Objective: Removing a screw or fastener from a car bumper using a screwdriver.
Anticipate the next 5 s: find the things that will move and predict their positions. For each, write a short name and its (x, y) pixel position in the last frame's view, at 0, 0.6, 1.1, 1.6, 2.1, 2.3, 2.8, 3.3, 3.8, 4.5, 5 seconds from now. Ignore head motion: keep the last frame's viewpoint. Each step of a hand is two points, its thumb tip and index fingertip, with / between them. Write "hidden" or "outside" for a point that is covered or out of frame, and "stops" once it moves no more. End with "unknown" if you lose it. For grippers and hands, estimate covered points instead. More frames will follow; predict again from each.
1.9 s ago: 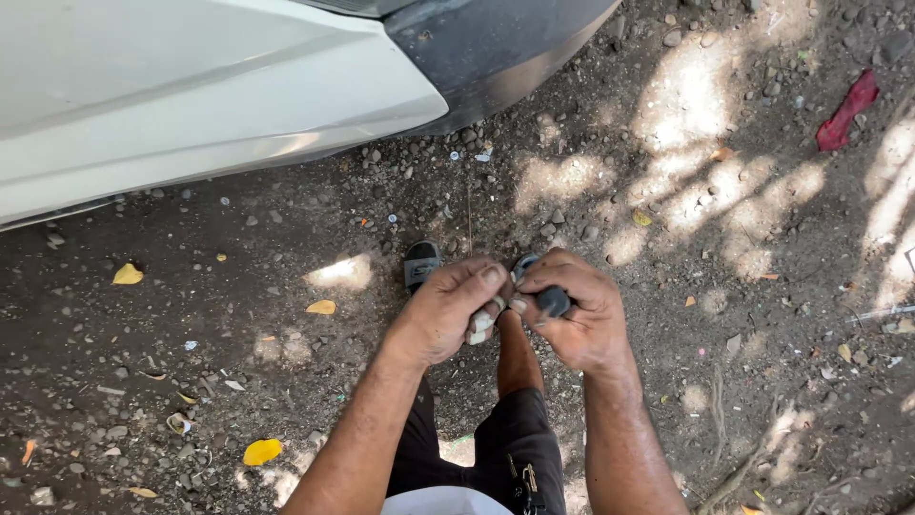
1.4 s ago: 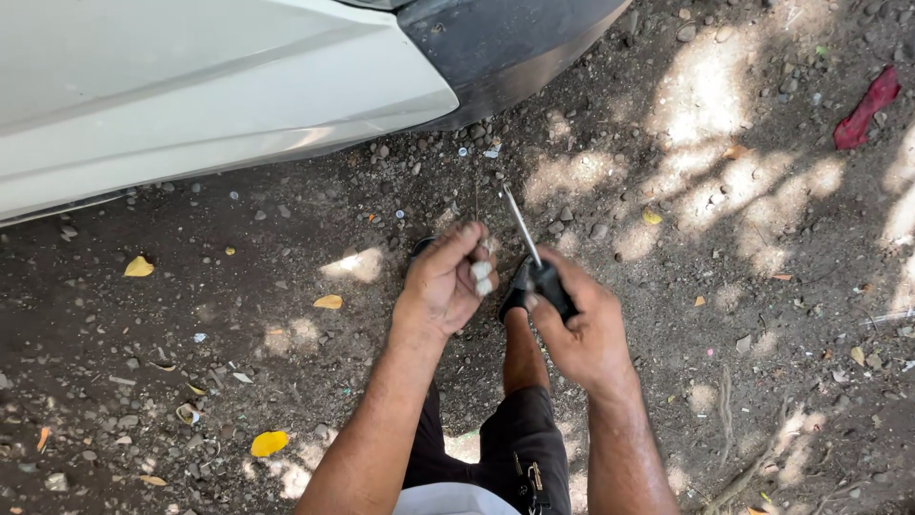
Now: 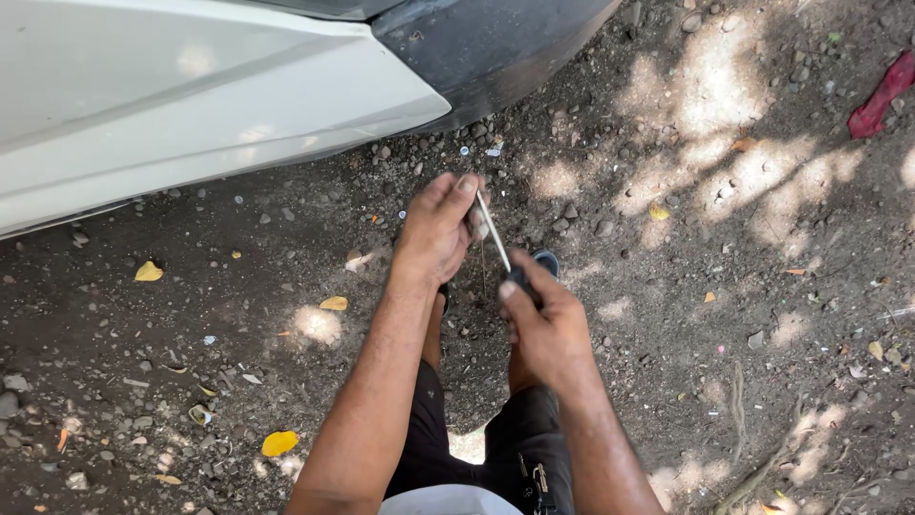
black and orange screwdriver: (512, 275) (502, 214) (504, 206) (500, 206) (500, 207) (500, 210) (494, 210) (504, 216) (499, 218) (510, 215) (493, 216)
small metal screw: (475, 186) (466, 118) (466, 109) (467, 110) (466, 111) (466, 114) hidden hidden hidden hidden hidden
left hand: (470, 179)/(481, 183) (462, 118)/(474, 120) (460, 114)/(472, 116) (462, 115)/(474, 117) (462, 116)/(472, 118) (459, 117)/(468, 118) (461, 116)/(471, 118) (460, 115)/(467, 120) (456, 117)/(464, 122) (462, 124)/(476, 130) (453, 122)/(465, 127)
right hand: (501, 292)/(509, 258) (496, 228)/(502, 191) (496, 220)/(502, 182) (493, 221)/(499, 185) (493, 221)/(498, 187) (491, 222)/(496, 189) (499, 216)/(496, 189) (508, 228)/(498, 216) (512, 210)/(496, 212) (513, 225)/(507, 222) (503, 214)/(488, 226)

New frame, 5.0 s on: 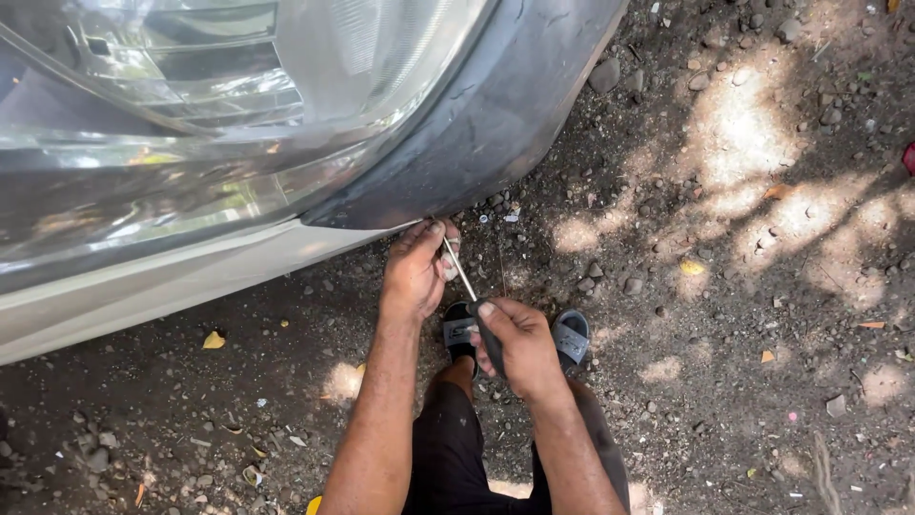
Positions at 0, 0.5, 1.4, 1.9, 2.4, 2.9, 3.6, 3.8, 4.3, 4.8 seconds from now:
black and orange screwdriver: (478, 306) (482, 303) (479, 297) (479, 299) (483, 300) (489, 299) (564, 300) (638, 333) (681, 395) (633, 360)
left hand: (438, 224)/(449, 228) (453, 224)/(465, 231) (451, 218)/(463, 227) (446, 222)/(458, 235) (458, 242)/(475, 256) (463, 251)/(475, 267) (431, 255)/(441, 254) (464, 299)/(475, 296) (504, 268)/(498, 270) (515, 228)/(507, 225)
right hand: (485, 305)/(475, 315) (501, 299)/(474, 311) (500, 296)/(470, 295) (477, 311)/(489, 294) (495, 302)/(474, 309) (488, 321)/(502, 292) (568, 325)/(564, 309) (649, 347)/(637, 353) (678, 409)/(673, 403) (637, 375)/(641, 367)

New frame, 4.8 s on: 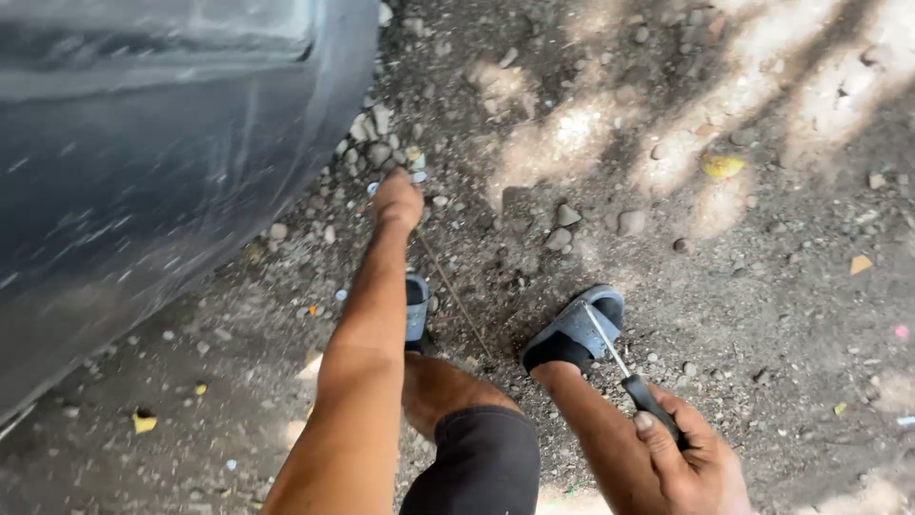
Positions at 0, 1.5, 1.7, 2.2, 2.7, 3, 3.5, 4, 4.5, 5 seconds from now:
black and orange screwdriver: (635, 386) outside outside outside outside outside outside outside outside outside
left hand: (420, 183)/(408, 180) outside outside outside outside outside outside outside outside outside
right hand: (645, 421)/(651, 394) outside outside outside outside outside outside outside outside outside

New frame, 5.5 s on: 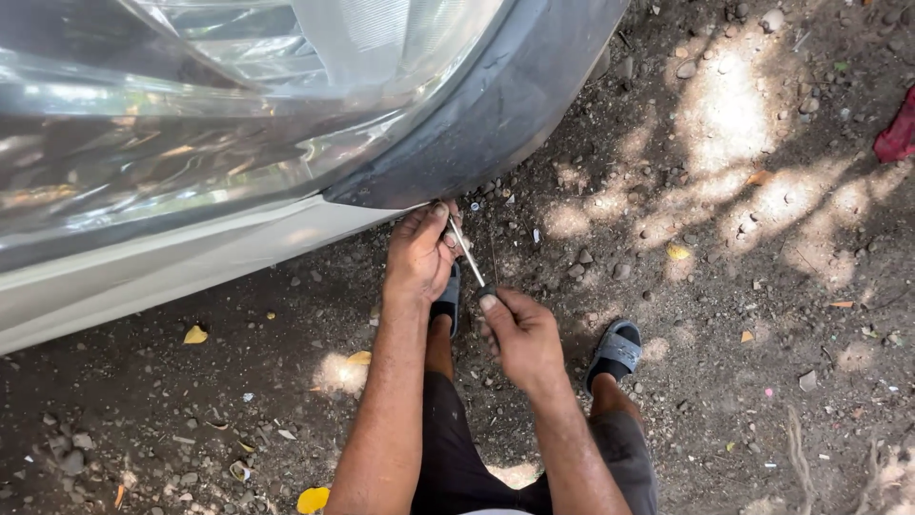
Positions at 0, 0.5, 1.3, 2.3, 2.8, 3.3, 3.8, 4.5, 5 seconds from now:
left hand: (441, 210)/(449, 210) (439, 210)/(449, 211) (441, 209)/(452, 213) (440, 208)/(444, 209) (439, 235)/(446, 229) (447, 221)/(455, 216) (445, 226)/(453, 223) (459, 244)/(473, 242) (462, 238)/(473, 251)
right hand: (485, 300)/(478, 297) (503, 290)/(469, 303) (489, 287)/(473, 302) (493, 287)/(477, 299) (483, 284)/(484, 277) (483, 283)/(482, 277) (472, 284)/(468, 281) (499, 269)/(475, 293) (489, 272)/(475, 289)

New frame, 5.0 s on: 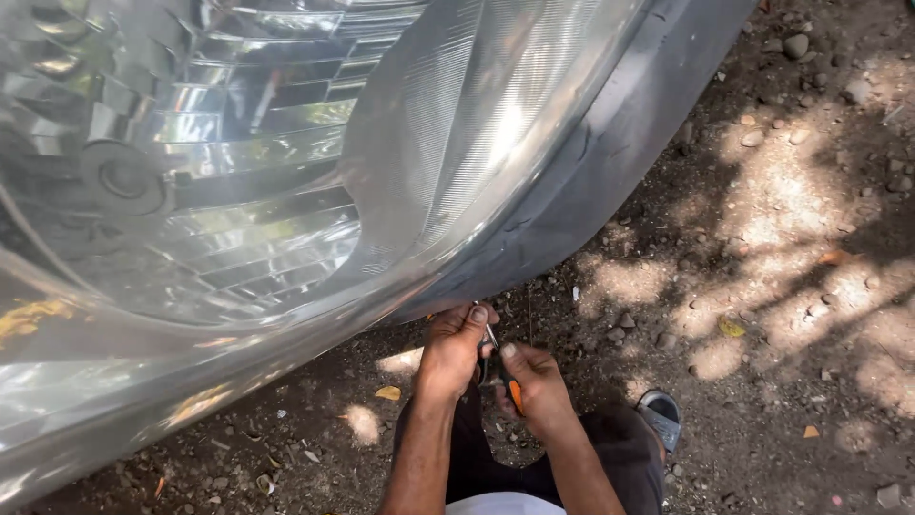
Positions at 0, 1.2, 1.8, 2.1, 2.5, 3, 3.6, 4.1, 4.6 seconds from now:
black and orange screwdriver: (500, 356) (484, 367) (506, 348) (482, 365) (503, 364) (482, 366) (544, 418) (528, 421) (528, 414)
small metal screw: hidden hidden (469, 286) (469, 291) hidden hidden hidden (479, 332) (480, 337)
left hand: (484, 307)/(494, 320) (473, 304)/(479, 322) (479, 289)/(489, 303) (477, 292)/(484, 302) (484, 314)/(495, 330) (477, 302)/(480, 319) (471, 327)/(485, 327) (471, 319)/(482, 331) (469, 320)/(486, 334)
right hand: (507, 345)/(492, 359) (485, 377)/(472, 373) (500, 369)/(475, 371) (497, 371)/(472, 373) (490, 392)/(503, 371) (484, 368)/(469, 383) (535, 439)/(540, 424) (521, 444)/(527, 428) (521, 438)/(528, 421)

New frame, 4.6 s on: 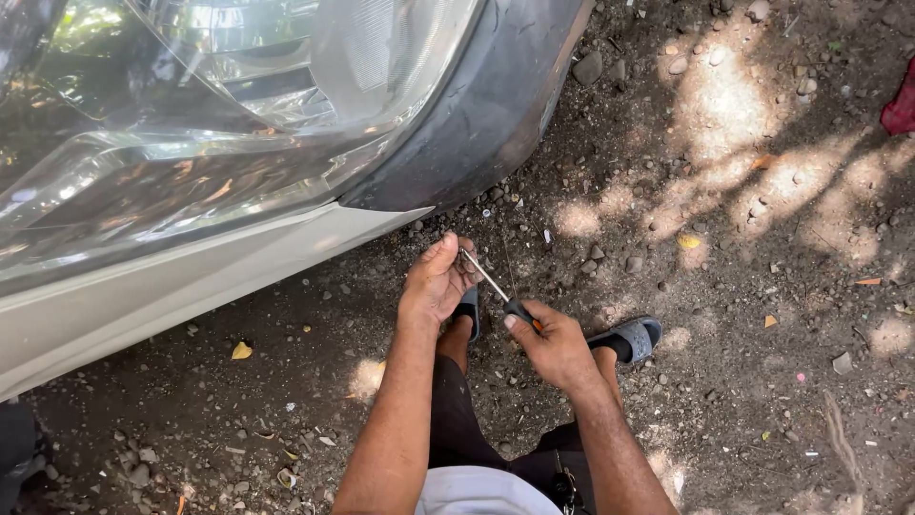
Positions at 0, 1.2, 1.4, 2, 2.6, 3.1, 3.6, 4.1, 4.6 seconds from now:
black and orange screwdriver: (512, 305) (481, 282) (482, 284) (481, 280) (480, 287) (471, 285) (473, 282) stops
small metal screw: (460, 249) (439, 208) (441, 209) (440, 209) (445, 215) hidden hidden hidden hidden
left hand: (448, 236)/(465, 248) (448, 214)/(460, 218) (450, 214)/(462, 217) (450, 213)/(461, 217) (450, 215)/(463, 219) (442, 214)/(453, 219) (450, 215)/(461, 223) (444, 210)/(457, 220) (450, 218)/(460, 235)
right hand: (509, 323)/(513, 314) (476, 294)/(475, 289) (477, 293)/(476, 289) (474, 291)/(474, 287) (495, 284)/(469, 297) (473, 289)/(468, 297) (478, 290)/(468, 294) (472, 283)/(461, 296) (472, 289)/(477, 271)

